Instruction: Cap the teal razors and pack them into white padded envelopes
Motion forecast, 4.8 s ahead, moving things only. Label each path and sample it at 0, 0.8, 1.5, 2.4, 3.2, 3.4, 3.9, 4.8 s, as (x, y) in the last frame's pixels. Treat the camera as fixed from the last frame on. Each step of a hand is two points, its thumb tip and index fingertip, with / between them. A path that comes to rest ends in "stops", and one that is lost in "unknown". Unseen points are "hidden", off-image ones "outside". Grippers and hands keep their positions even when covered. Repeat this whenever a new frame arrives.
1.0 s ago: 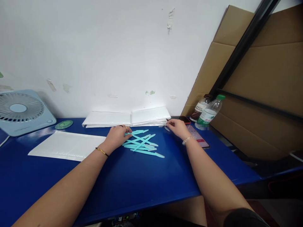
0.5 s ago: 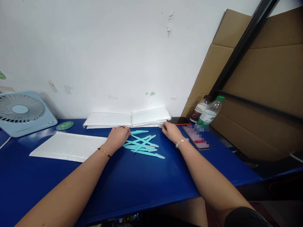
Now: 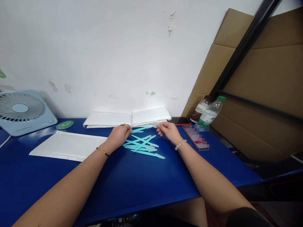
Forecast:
teal razor: (139, 129) (143, 140) (143, 140) (143, 140) hidden hidden hidden hidden
teal razor: hidden (134, 134) (136, 130) (137, 130) (138, 130) (139, 131) (141, 134) hidden
clear razor cap: hidden (163, 129) (161, 127) (160, 135) (154, 128) (155, 126) (150, 131) hidden
left hand: (131, 130)/(130, 134) (128, 134)/(127, 134) (133, 133)/(132, 133) (135, 133)/(132, 134) (135, 133)/(132, 133) (136, 134)/(133, 134) (138, 135)/(136, 135) (143, 153)/(142, 132)
right hand: (157, 125)/(157, 129) (163, 129)/(162, 128) (164, 133)/(160, 130) (163, 138)/(161, 138) (156, 128)/(156, 130) (156, 125)/(158, 130) (152, 128)/(154, 133) (151, 133)/(153, 135)

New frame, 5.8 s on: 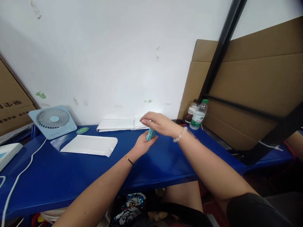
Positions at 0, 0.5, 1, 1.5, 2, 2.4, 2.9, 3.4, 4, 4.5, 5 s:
white padded envelope: (90, 145) (90, 145) (92, 145) (114, 137) (136, 134) (136, 143) (137, 141) (146, 113) (149, 116) stops
white padded envelope: (116, 124) (116, 124) (116, 124) (116, 124) (116, 124) (116, 124) (116, 124) (116, 124) (114, 124) (111, 119) (131, 130)
bunch of teal razors: (151, 134) (152, 153) (168, 139) (165, 133) (158, 97) hidden hidden hidden hidden hidden hidden
left hand: (156, 138)/(154, 141) (163, 165)/(154, 160) (89, 158)/(105, 133) (122, 138)/(130, 131) (138, 130)/(152, 123) (134, 130)/(149, 122) (141, 128)/(144, 130) (133, 126)/(139, 127) (117, 129)/(116, 128) (107, 118)/(113, 117) (130, 133)/(136, 126)
right hand: (143, 125)/(141, 126) (149, 153)/(142, 147) (161, 136)/(162, 138) (161, 124)/(160, 133) (155, 90)/(150, 101) (135, 109)/(134, 110) (151, 111)/(148, 104) (158, 109)/(159, 112) (125, 128)/(126, 125) (122, 126)/(119, 127) (150, 129)/(144, 129)

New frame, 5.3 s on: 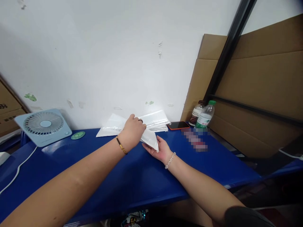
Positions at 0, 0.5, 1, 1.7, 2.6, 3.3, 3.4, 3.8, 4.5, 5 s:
white padded envelope: (133, 131) (129, 129) (97, 150) (122, 128) (86, 157) stops
bunch of teal razors: hidden (156, 141) (154, 144) (152, 156) stops
left hand: (139, 132)/(142, 130) (129, 131)/(134, 129) (96, 157)/(108, 146) (131, 129)/(134, 130) (152, 148)/(153, 146) (141, 139)/(142, 138) (142, 139)/(142, 137) (147, 142)/(146, 144) (140, 140)/(141, 138) (147, 145)/(147, 144)
right hand: (155, 136)/(148, 134) (155, 132)/(156, 138) (163, 134)/(165, 140) (159, 139)/(159, 144) (159, 147)/(158, 145) (160, 139)/(160, 138) (161, 141)/(162, 140) (157, 144)/(159, 143) (157, 142)/(157, 142) (157, 147)/(158, 146)

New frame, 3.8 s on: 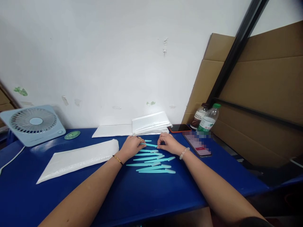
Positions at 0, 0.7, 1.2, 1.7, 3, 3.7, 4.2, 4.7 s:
left hand: (147, 146)/(146, 147) (139, 143)/(141, 140) (147, 149)/(147, 147) (145, 148)/(145, 144) (150, 148)/(150, 146) (149, 150)/(147, 147) (144, 148)/(143, 148) (148, 162)/(146, 160)
right hand: (158, 147)/(159, 146) (158, 146)/(158, 146) (157, 151)/(158, 150) (163, 144)/(164, 144) (160, 154)/(161, 154) (171, 161)/(171, 156) (166, 145)/(167, 144) (157, 160)/(158, 159)

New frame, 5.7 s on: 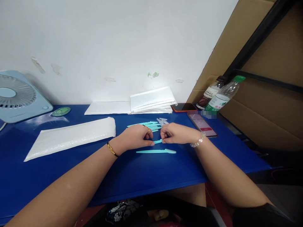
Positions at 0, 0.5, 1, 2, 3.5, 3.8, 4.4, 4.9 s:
teal razor: (152, 143) (147, 131) hidden hidden hidden hidden hidden hidden
teal razor: (157, 151) (157, 151) (156, 136) (144, 118) (157, 138) (156, 153) stops
clear razor cap: hidden hidden hidden (163, 116) (169, 137) (170, 156) stops
clear razor cap: hidden hidden hidden hidden hidden (163, 126) (167, 117) (169, 117)
left hand: (153, 142)/(150, 140) (144, 129)/(144, 129) (152, 138)/(149, 139) (145, 116)/(145, 124) (157, 138)/(151, 143) (156, 139)/(151, 137) (144, 130)/(144, 132) (144, 130)/(145, 131)
right hand: (164, 142)/(165, 142) (165, 124)/(166, 125) (167, 129)/(166, 129) (167, 116)/(165, 114) (164, 118)/(170, 123) (163, 130)/(166, 130) (168, 119)/(167, 119) (169, 119)/(168, 119)

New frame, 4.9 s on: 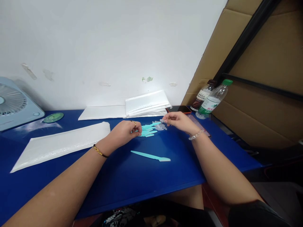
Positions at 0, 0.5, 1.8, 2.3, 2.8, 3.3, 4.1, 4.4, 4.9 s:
teal razor: (146, 127) (149, 141) (149, 147) stops
teal razor: hidden hidden (139, 125) (141, 126) (143, 139) (146, 145) stops
teal razor: hidden hidden hidden hidden hidden (143, 136) (144, 130) (146, 135) (145, 142)
clear razor cap: (163, 120) (160, 139) (162, 143) stops
left hand: (139, 134)/(140, 135) (145, 147)/(143, 148) (140, 127)/(135, 130) (138, 128)/(132, 133) (144, 135)/(140, 135) (144, 139)/(140, 138) (139, 131)/(136, 136) (143, 135)/(140, 141) (140, 137)/(138, 139)
right hand: (163, 122)/(162, 122) (164, 140)/(161, 139) (159, 120)/(159, 118) (159, 123)/(156, 123) (158, 137)/(158, 136) (165, 128)/(166, 128) (162, 130)/(160, 130) (160, 134)/(157, 134) (159, 128)/(159, 128)

